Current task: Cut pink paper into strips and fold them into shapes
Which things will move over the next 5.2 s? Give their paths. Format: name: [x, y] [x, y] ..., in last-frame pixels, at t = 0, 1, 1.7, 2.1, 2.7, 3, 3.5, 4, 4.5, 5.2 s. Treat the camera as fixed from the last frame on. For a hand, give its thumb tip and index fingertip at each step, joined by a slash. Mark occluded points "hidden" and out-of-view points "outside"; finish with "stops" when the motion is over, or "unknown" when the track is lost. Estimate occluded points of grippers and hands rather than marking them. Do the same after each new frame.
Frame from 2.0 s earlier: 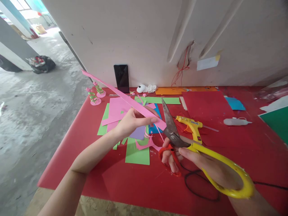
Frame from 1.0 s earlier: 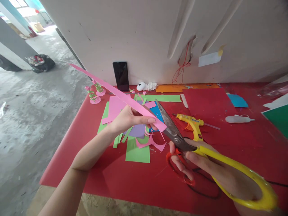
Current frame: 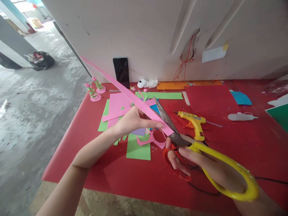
scissors with yellow and red handles: [190, 146] [196, 149] [195, 150] [194, 149] [190, 144] [191, 145] [190, 146] [210, 160] [194, 120] [188, 128]
long pink paper strip: [130, 95] [129, 91] [131, 92] [130, 89] [136, 94] [136, 94] [135, 86] [110, 66] [150, 93] [150, 100]
left hand: [166, 130]/[161, 125] [152, 110]/[152, 111] [155, 113]/[155, 114] [152, 110]/[152, 111] [157, 114]/[156, 115] [157, 115]/[156, 115] [135, 82]/[145, 92] [123, 73]/[125, 81] [146, 101]/[153, 92] [172, 127]/[168, 128]
right hand: [172, 145]/[167, 152] [176, 155]/[172, 156] [178, 145]/[177, 161] [176, 154]/[171, 159] [179, 142]/[167, 153] [176, 141]/[171, 156] [174, 146]/[177, 159] [193, 164]/[185, 160] [173, 121]/[179, 117] unknown

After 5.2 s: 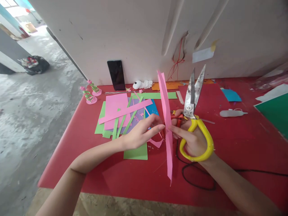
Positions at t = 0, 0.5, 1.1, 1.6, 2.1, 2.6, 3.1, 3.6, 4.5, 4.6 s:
scissors with yellow and red handles: [181, 126] [176, 132] [186, 128] [188, 141] [188, 144] [189, 147] [187, 148] [184, 151] stops
long pink paper strip: [144, 101] [144, 107] [132, 90] [111, 85] [119, 90] [113, 88] [112, 93] [113, 89] [119, 94] [119, 94]
left hand: [165, 126]/[162, 127] [149, 102]/[140, 118] [160, 119]/[146, 133] [117, 81]/[124, 94] [131, 89]/[135, 107] [134, 94]/[137, 105] [151, 118]/[148, 118] [149, 119]/[147, 118] [160, 135]/[156, 128] [159, 134]/[157, 129]

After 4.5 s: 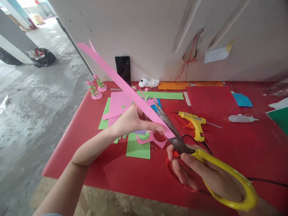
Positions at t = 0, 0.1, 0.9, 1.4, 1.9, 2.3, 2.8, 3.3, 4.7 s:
scissors with yellow and red handles: [191, 155] [191, 155] [196, 155] [198, 155] [196, 156] [194, 157] [193, 155] [194, 159] [194, 155]
long pink paper strip: [128, 90] [128, 90] [130, 90] [137, 94] [135, 90] [135, 88] [140, 83] [144, 90] [145, 91]
left hand: [169, 135]/[164, 129] [168, 134]/[165, 129] [152, 110]/[153, 110] [156, 113]/[157, 115] [157, 114]/[158, 115] [157, 114]/[157, 114] [147, 93]/[141, 97] [151, 100]/[145, 103] [153, 106]/[149, 107]
right hand: [175, 151]/[178, 177] [174, 151]/[174, 173] [175, 155]/[168, 158] [178, 150]/[168, 156] [178, 152]/[169, 162] [174, 151]/[171, 167] [176, 152]/[171, 171] [178, 156]/[165, 163] [176, 154]/[170, 162]

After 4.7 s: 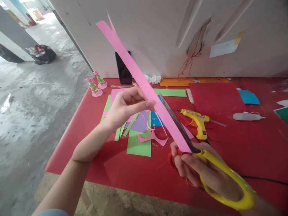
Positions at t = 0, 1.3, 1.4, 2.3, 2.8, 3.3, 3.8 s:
scissors with yellow and red handles: [197, 154] [197, 153] [197, 153] [195, 147] [194, 154] [192, 157] [194, 158]
long pink paper strip: [146, 87] [147, 87] [147, 85] [158, 71] [151, 84] [147, 83] [156, 101]
left hand: [154, 102]/[150, 103] [160, 109]/[153, 110] [160, 107]/[153, 109] [179, 137]/[171, 139] [160, 100]/[154, 111] [155, 98]/[151, 103] [161, 111]/[156, 113]
right hand: [178, 152]/[172, 160] [180, 153]/[172, 157] [180, 152]/[172, 154] [168, 155]/[172, 151] [167, 166]/[169, 154] [176, 159]/[169, 166] [181, 160]/[165, 156]

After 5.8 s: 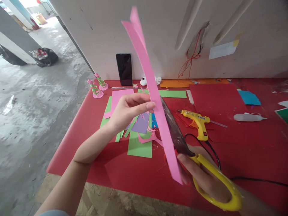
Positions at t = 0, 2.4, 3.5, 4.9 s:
long pink paper strip: [156, 99] [169, 123] [167, 121] [165, 122]
left hand: [156, 103]/[157, 105] [161, 109]/[157, 113] [162, 112]/[158, 116] [155, 101]/[152, 103]
right hand: [172, 153]/[175, 171] [222, 166]/[167, 155] unknown

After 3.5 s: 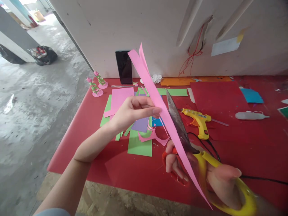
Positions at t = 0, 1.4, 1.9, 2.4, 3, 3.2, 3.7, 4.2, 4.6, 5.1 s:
scissors with yellow and red handles: hidden hidden [197, 153] [195, 153] [194, 152] [195, 153] [207, 148] [203, 114] [202, 101] [202, 103]
long pink paper strip: [167, 120] [166, 120] [173, 128] [172, 128] [175, 131] [176, 131] [180, 127] [149, 106] [146, 104] [154, 101]
second pink paper strip: hidden hidden hidden hidden hidden hidden [173, 127] [144, 115] [139, 110] [141, 111]
left hand: [163, 111]/[158, 114] [156, 99]/[152, 101] [162, 106]/[158, 109] [161, 106]/[157, 107] [168, 116]/[169, 117] [169, 117]/[170, 116] [163, 110]/[162, 111] [144, 85]/[142, 92] [154, 91]/[148, 96] [151, 107]/[138, 109]

